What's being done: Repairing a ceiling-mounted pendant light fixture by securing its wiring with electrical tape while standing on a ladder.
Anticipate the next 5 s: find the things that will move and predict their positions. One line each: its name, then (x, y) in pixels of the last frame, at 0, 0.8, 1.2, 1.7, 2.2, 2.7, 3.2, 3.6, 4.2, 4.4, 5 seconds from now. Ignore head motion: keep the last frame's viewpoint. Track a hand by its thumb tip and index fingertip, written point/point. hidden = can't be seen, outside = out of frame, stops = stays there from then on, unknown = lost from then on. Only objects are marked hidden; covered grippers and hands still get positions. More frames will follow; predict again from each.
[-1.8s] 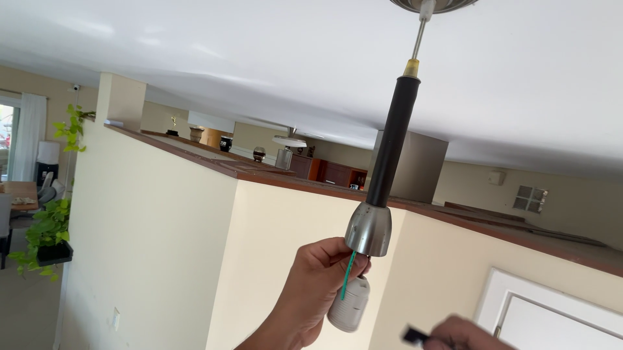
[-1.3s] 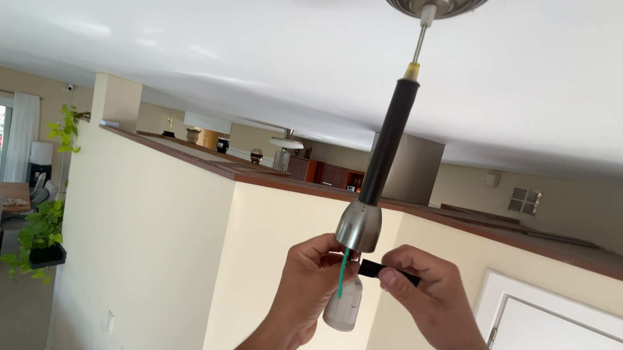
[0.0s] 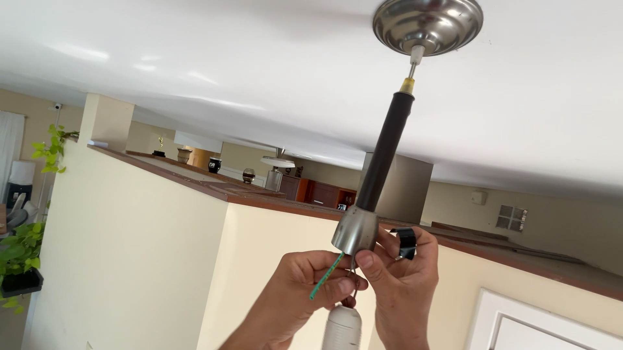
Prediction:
black electrical tape strip: (405, 242) (412, 296) (399, 298) (371, 291) (363, 287) (376, 285) (366, 285) (365, 278) (363, 279) (358, 276) (373, 282)
pendant light with black stem, steel cup and white socket: (355, 231) (360, 235) (364, 238) (370, 238) (369, 238) (364, 235) (361, 234) (367, 236) (372, 236) (373, 235) (380, 237)
left hand: (353, 285)/(362, 269) (344, 291)/(345, 291) (354, 293)/(355, 290) (356, 301)/(362, 289) (356, 301)/(368, 291) (348, 287)/(354, 284) (349, 284)/(351, 281) (353, 287)/(358, 286) (368, 287)/(368, 275) (365, 288)/(376, 269) (364, 289)/(366, 290)
right hand: (362, 255)/(399, 237) (414, 303)/(408, 288) (406, 306)/(411, 313) (374, 295)/(383, 304) (366, 286)/(374, 295) (362, 285)/(374, 297) (376, 290)/(385, 286) (369, 289)/(371, 287) (371, 283)/(366, 284) (377, 278)/(371, 286) (385, 280)/(380, 294)

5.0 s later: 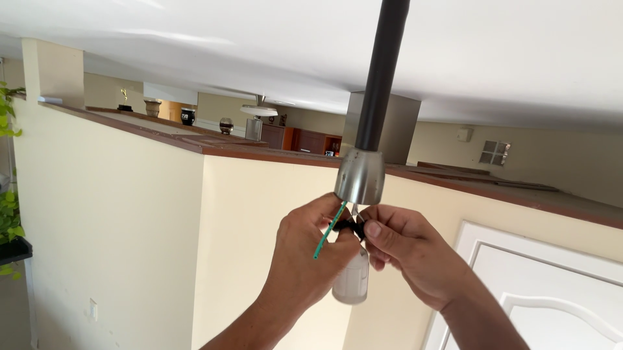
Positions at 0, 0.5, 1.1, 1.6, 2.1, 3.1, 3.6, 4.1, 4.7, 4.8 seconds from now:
black electrical tape strip: (352, 227) (360, 225) (370, 229) (366, 229) (363, 228) (382, 221) (379, 225) (365, 229) (356, 227) (356, 228)
left hand: (343, 234)/(345, 235) (348, 233)/(353, 236) (355, 239)/(366, 237) (358, 243)/(367, 227) (359, 247)/(375, 213) (361, 240)/(372, 202) (366, 230)/(353, 231) (361, 227)/(361, 224) (361, 220)/(359, 224) (359, 221)/(358, 226)
right hand: (366, 223)/(361, 238) (368, 225)/(371, 240) (367, 235)/(369, 230) (387, 241)/(382, 227) (381, 223)/(375, 226) (401, 238)/(422, 214) (392, 219)/(387, 226) (360, 217)/(361, 232) (360, 233)/(360, 232) (357, 233)/(358, 233)

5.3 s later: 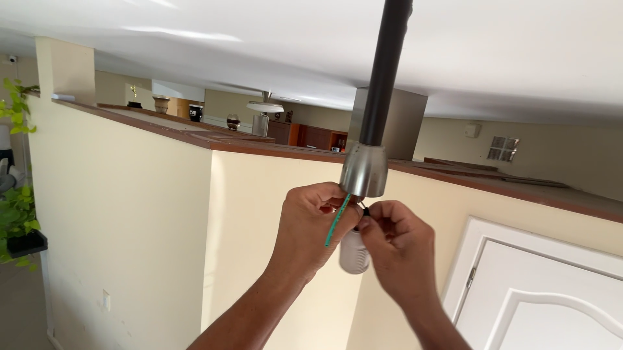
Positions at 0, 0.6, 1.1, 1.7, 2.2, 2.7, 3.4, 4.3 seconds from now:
black electrical tape strip: (365, 213) (365, 217) (377, 217) (384, 230) (396, 222) (396, 222) (401, 206) (379, 221)
pendant light with black stem, steel cup and white socket: (364, 171) (364, 171) (370, 175) (381, 179) (384, 180) (370, 182) (379, 181) (373, 180)
left hand: (354, 212)/(357, 218) (355, 207)/(355, 215) (359, 209)/(371, 214) (379, 228)/(382, 216) (392, 215)/(399, 216) (383, 206)/(384, 216) (392, 207)/(391, 215) (388, 205)/(384, 207)
right hand: (364, 222)/(365, 226) (369, 223)/(377, 209) (382, 235)/(395, 213) (369, 237)/(403, 223) (390, 227)/(398, 222) (395, 224)/(390, 222) (397, 214)/(413, 196) (381, 216)/(378, 210)

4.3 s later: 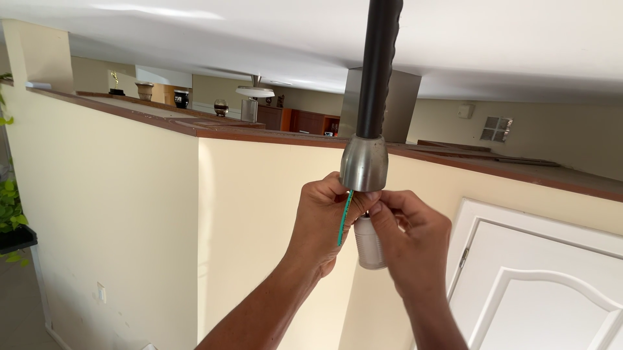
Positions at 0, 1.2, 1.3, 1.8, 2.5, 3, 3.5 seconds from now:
black electrical tape strip: (371, 208) (370, 198) (369, 195) (368, 202) (369, 196) (373, 193) (373, 202)
left hand: (380, 192)/(376, 193) (364, 197)/(373, 195) (361, 197)/(367, 202) (366, 190)/(358, 207) (364, 186)/(367, 195) (370, 192)/(372, 195) (374, 195)/(371, 190)

